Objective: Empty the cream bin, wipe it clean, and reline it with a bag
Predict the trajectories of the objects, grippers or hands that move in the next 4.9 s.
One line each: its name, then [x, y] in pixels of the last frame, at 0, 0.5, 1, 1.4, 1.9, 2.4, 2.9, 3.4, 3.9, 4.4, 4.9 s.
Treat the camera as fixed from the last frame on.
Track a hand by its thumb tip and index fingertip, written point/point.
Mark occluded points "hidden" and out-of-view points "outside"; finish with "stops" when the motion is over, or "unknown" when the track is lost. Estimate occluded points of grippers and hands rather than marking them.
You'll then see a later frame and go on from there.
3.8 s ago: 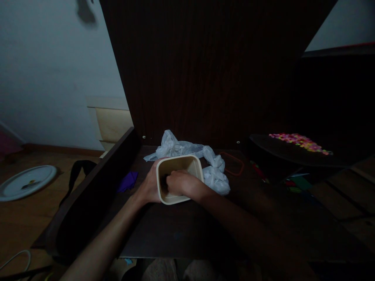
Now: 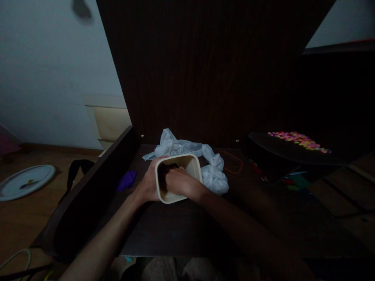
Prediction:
cream plastic bin: [179, 179] [178, 177] [177, 174] [175, 172] [175, 174] [179, 175] stops
purple cloth: [169, 169] [169, 178] [170, 192] [184, 207] [247, 193] [242, 222] [200, 257] [120, 195] [136, 183] [124, 192] [124, 192]
left hand: [173, 194]/[167, 160] [171, 192]/[167, 161] [172, 190]/[168, 161] [174, 189]/[167, 158] [174, 190]/[167, 157] [150, 194]/[141, 163] [180, 235]/[176, 220] [116, 188]/[113, 184] [137, 186]/[133, 182] [160, 157]/[159, 150] [160, 154]/[157, 151]
right hand: [166, 182]/[165, 182] [163, 187]/[167, 188] [168, 207]/[165, 196] [182, 192]/[179, 191] [219, 171]/[218, 169] [206, 197]/[204, 192] [171, 229]/[165, 220] [207, 190]/[204, 190] [211, 180]/[209, 163] [210, 176]/[210, 170] [211, 168]/[213, 166]

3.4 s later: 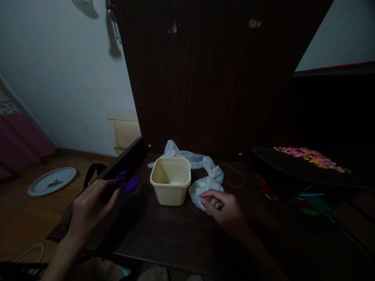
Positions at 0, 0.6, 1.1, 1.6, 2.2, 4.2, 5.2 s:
purple cloth: [117, 183] [135, 184] [128, 188] stops
translucent white liner bag: [176, 153] [176, 153] [176, 153] [174, 154] [146, 142] [192, 136] [179, 187]
knotted white trash bag: [207, 185] [207, 185] [202, 188] [203, 181] [198, 162] hidden [209, 154]
left hand: [120, 188]/[118, 184] [139, 190]/[136, 187] [162, 166]/[163, 159] [163, 163]/[161, 160] [144, 149]/[144, 153] [123, 127]/[132, 135] [166, 175]/[165, 184]
right hand: [200, 199]/[198, 199] [208, 191]/[208, 175] [208, 188]/[209, 182] [210, 179]/[211, 177] [198, 163]/[200, 159] [238, 109]/[237, 104] [224, 158]/[213, 153]

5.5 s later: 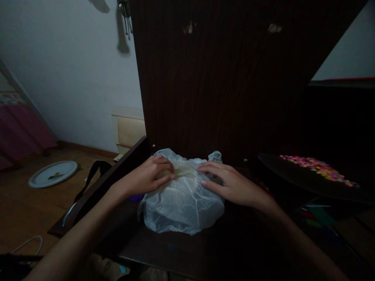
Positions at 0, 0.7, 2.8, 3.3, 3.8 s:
translucent white liner bag: [183, 194] [178, 189] [176, 200] [179, 200] [181, 201]
left hand: [175, 176]/[175, 176] [155, 153]/[157, 152] [170, 190]/[166, 192] [170, 190]/[165, 192] [176, 193]/[168, 195]
right hand: [202, 181]/[195, 173] [196, 155]/[194, 154] [173, 191]/[174, 187] [179, 196]/[180, 192] [179, 196]/[179, 195]

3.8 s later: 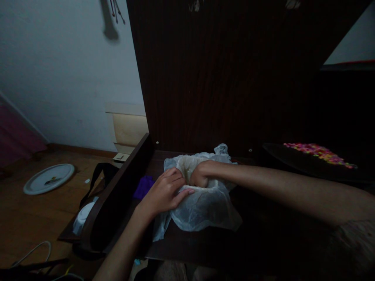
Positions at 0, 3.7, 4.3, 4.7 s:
translucent white liner bag: [196, 197] [197, 194] [215, 210] [215, 210]
left hand: [193, 191]/[184, 194] [192, 189]/[187, 187] [195, 196]/[191, 172] [190, 197]/[183, 153]

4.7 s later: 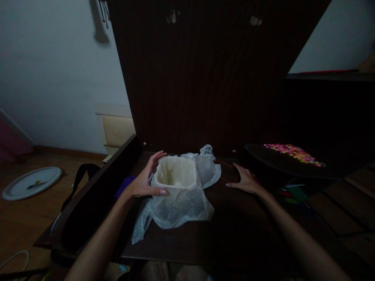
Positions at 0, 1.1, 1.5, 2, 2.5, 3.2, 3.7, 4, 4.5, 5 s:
red-brown bin rim ring: [231, 173] [255, 147] [222, 162] [193, 177] [191, 178] stops
left hand: [166, 194]/[164, 152] [181, 197]/[172, 158] [181, 198]/[172, 157] [177, 195]/[173, 156] [180, 193]/[178, 161] [177, 193]/[177, 164] [177, 191]/[176, 162] [178, 192]/[176, 162] [186, 199]/[176, 161] [178, 188]/[176, 162]
right hand: [226, 184]/[233, 164] [246, 160]/[268, 146] [228, 182]/[234, 152] [206, 198]/[201, 163] [204, 200]/[198, 164] [203, 200]/[198, 162] stops

